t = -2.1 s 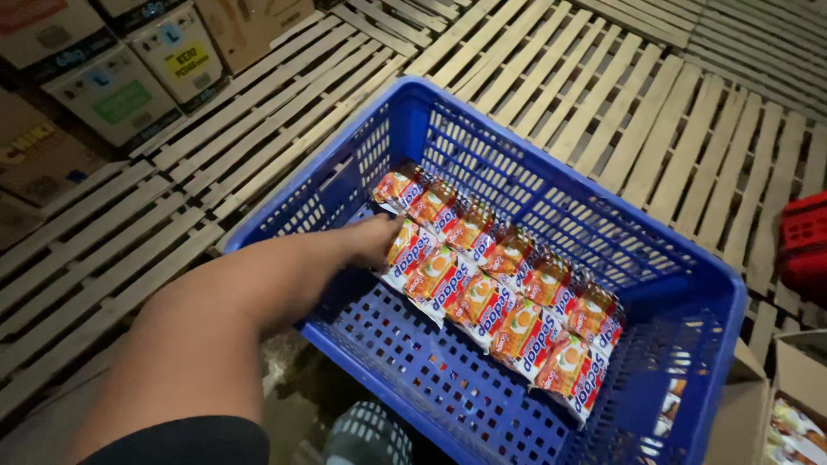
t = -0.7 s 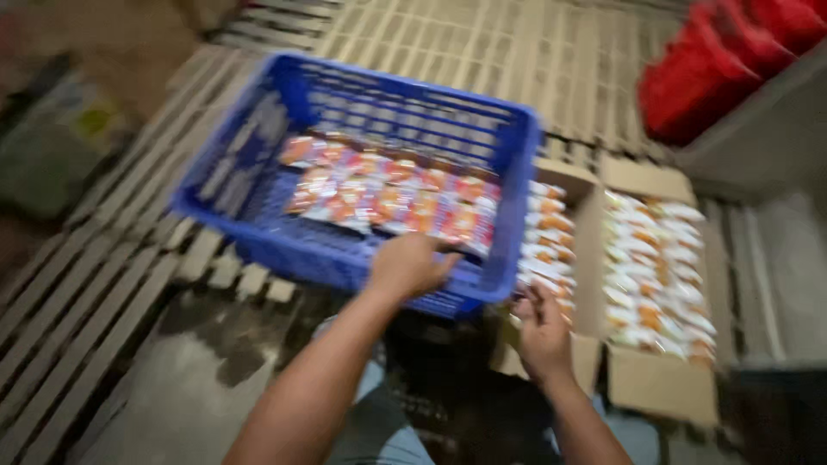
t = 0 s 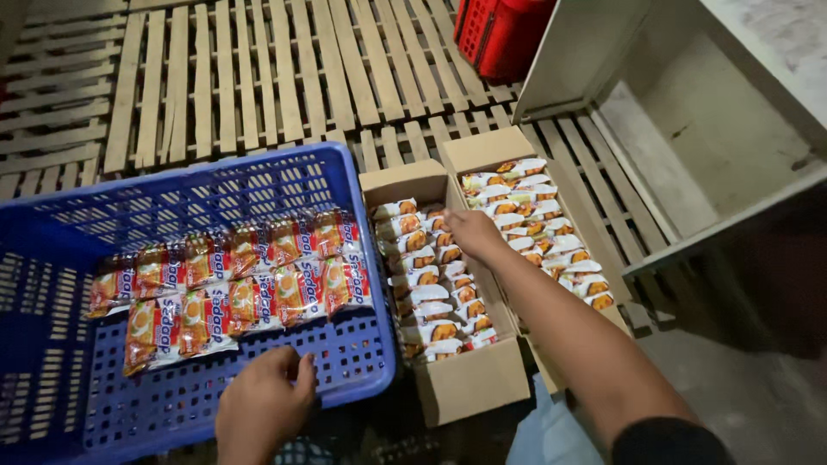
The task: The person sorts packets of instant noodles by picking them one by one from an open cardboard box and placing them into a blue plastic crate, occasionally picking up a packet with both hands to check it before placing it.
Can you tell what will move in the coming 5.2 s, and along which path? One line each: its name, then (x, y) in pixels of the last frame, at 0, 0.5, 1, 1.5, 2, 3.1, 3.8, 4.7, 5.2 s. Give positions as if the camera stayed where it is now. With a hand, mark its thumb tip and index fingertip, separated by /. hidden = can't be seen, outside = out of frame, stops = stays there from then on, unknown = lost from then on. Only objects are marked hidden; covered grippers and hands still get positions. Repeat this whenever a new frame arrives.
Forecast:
blue plastic crate: (187, 304) (187, 304) (187, 304) (187, 304) (187, 304) hidden hidden hidden (239, 297)
red and white noodle packet: (395, 209) (388, 211) (410, 233) (391, 367) (303, 391) hidden hidden (80, 333) (103, 343)
left hand: (311, 365)/(298, 397) (303, 373)/(289, 393) (307, 370)/(305, 367) (375, 419)/(333, 356) (289, 423)/(241, 377) (101, 320)/(100, 322) (114, 336)/(110, 311) (124, 328)/(126, 327) (346, 322)/(346, 277)
right hand: (446, 217)/(447, 227) (390, 205)/(408, 229) (449, 244)/(444, 211) (422, 413)/(435, 336) (400, 361)/(394, 324) unknown

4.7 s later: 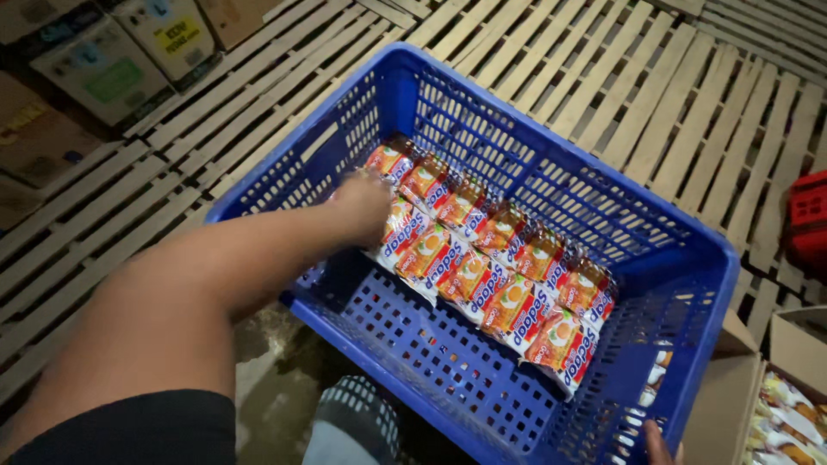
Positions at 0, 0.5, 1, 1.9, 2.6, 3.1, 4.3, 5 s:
blue plastic crate: hidden (465, 265) (474, 279) (459, 268) (453, 257) stops
red and white noodle packet: (351, 185) (355, 210) stops
red and white noodle packet: hidden hidden hidden hidden hidden hidden (760, 432) outside
left hand: (384, 213)/(384, 214) (528, 378)/(564, 340) (481, 259)/(467, 239) (451, 319)/(446, 292) (540, 450)/(511, 420) (556, 456)/(516, 419) (529, 431)/(511, 389) outside

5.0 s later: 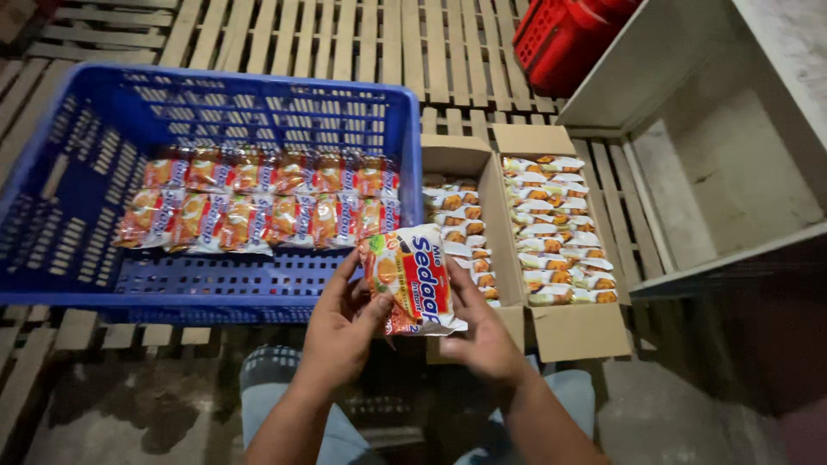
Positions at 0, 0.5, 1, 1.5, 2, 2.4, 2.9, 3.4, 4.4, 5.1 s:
blue plastic crate: (222, 196) (227, 193) (240, 217) (263, 227) (271, 232) (253, 223) (224, 195) stops
red and white noodle packet: (411, 280) (269, 234) (291, 258) (362, 278) (372, 273) stops
red and white noodle packet: hidden hidden hidden hidden hidden hidden hidden hidden (463, 194) (438, 300)
left hand: (387, 306)/(362, 259) (250, 258)/(236, 212) (282, 265)/(279, 257) (352, 296)/(343, 285) (355, 294)/(349, 283) (310, 257)/(291, 256) (336, 278)/(311, 289) (344, 258)/(311, 288) (338, 260)/(320, 265) (416, 329)/(399, 265)
right hand: (438, 352)/(446, 267) (436, 250)/(418, 241) (436, 262)/(418, 264) (443, 272)/(431, 300) (444, 270)/(426, 288) (423, 248)/(405, 245) (480, 268)/(472, 258) (483, 203)/(481, 208) (476, 218)/(490, 189) (443, 367)/(463, 285)

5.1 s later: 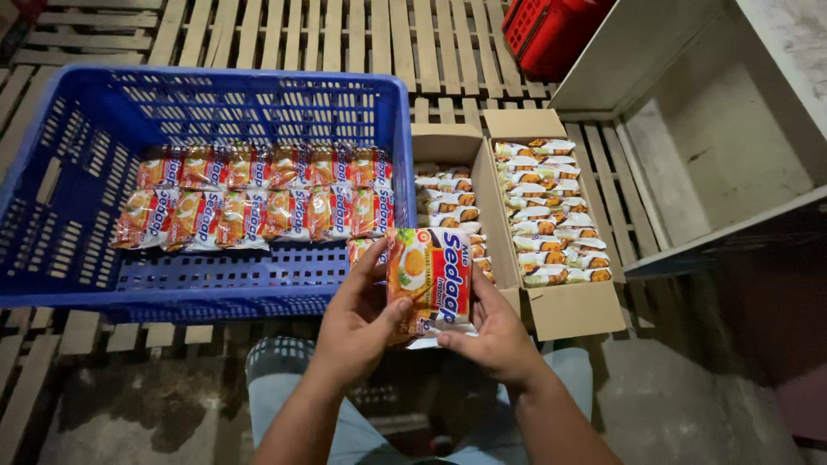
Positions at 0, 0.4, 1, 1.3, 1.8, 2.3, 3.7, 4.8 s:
blue plastic crate: (213, 191) (213, 191) (229, 202) (239, 211) (247, 221) (248, 216) (245, 196) (245, 196)
red and white noodle packet: (430, 282) (403, 279) (239, 236) (280, 263) (304, 276) (324, 270) stops
left hand: (409, 309)/(390, 248) (382, 306)/(355, 244) (225, 244)/(214, 201) (263, 271)/(270, 247) (298, 280)/(279, 259) (296, 290)/(316, 279) (317, 246)/(305, 268) (309, 253)/(301, 275)
right hand: (437, 344)/(454, 267) (447, 311)/(445, 257) (422, 233)/(407, 252) (428, 235)/(417, 253) (433, 238)/(422, 250) (429, 235)/(417, 249) (509, 221)/(508, 216) (463, 210)/(470, 186)

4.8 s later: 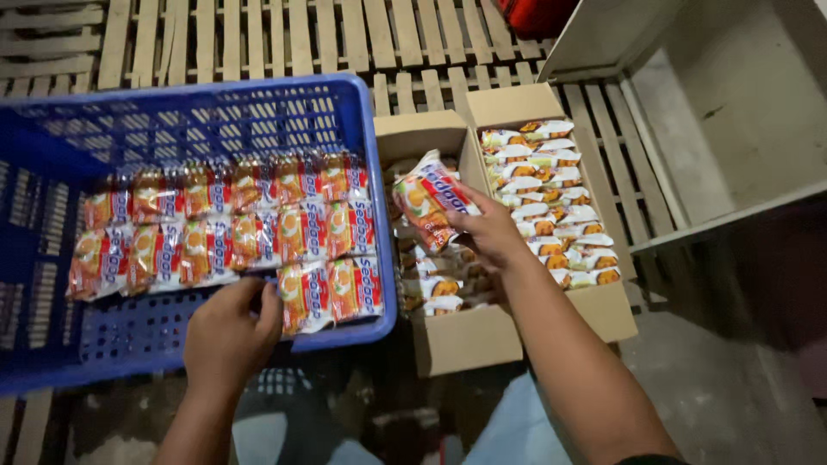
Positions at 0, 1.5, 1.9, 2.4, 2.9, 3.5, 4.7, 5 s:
blue plastic crate: (187, 232) (175, 235) (211, 241) (221, 248) (218, 252) (215, 246) (194, 226) (194, 226)
red and white noodle packet: (435, 200) (168, 297) (193, 296) (245, 306) (262, 300) stops
left hand: (272, 298)/(266, 324) (171, 322)/(149, 275) (186, 328)/(190, 297) (248, 311)/(227, 331) (244, 311)/(260, 307) (219, 264)/(205, 275) (288, 287)/(278, 280) (293, 293)/(280, 292)
right hand: (447, 223)/(454, 190) (402, 273)/(395, 247) (412, 278)/(407, 256) (398, 278)/(404, 251) (398, 273)/(398, 250) (399, 270)/(390, 260) (455, 216)/(456, 234) (422, 224)/(436, 235)

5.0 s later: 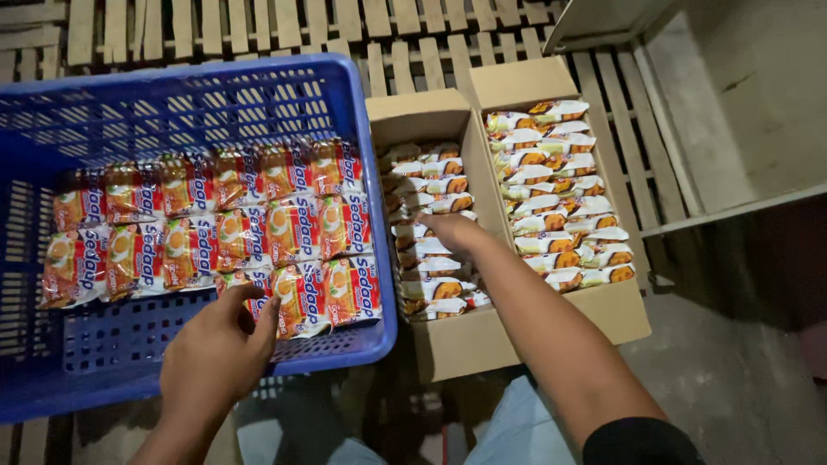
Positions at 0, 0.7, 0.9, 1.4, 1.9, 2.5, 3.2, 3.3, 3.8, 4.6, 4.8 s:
blue plastic crate: (187, 232) (187, 232) (187, 232) (187, 232) (200, 235) (249, 256) (241, 258) (241, 257) (244, 262) (184, 230) (179, 217)
red and white noodle packet: (420, 232) (464, 259) (452, 334) (330, 369) (33, 336) (174, 325) (192, 318) (194, 317) (190, 320) (179, 313) (179, 313)
left hand: (277, 310)/(264, 306) (272, 327)/(266, 308) (332, 382)/(326, 348) (304, 383)/(282, 339) (23, 340)/(19, 316) (170, 321)/(146, 331) (191, 315)/(175, 321) (193, 312)/(176, 322) (184, 318)/(171, 325) (286, 321)/(275, 320) (290, 314)/(282, 322)
right hand: (417, 219)/(433, 228) (483, 314)/(505, 237) (467, 395)/(479, 301) (434, 321)/(416, 287) (356, 298)/(396, 226) (376, 294)/(401, 233) (365, 294)/(382, 232) (365, 296)/(376, 230) (370, 293)/(391, 233) (390, 261)/(399, 234) (466, 315)/(471, 290)

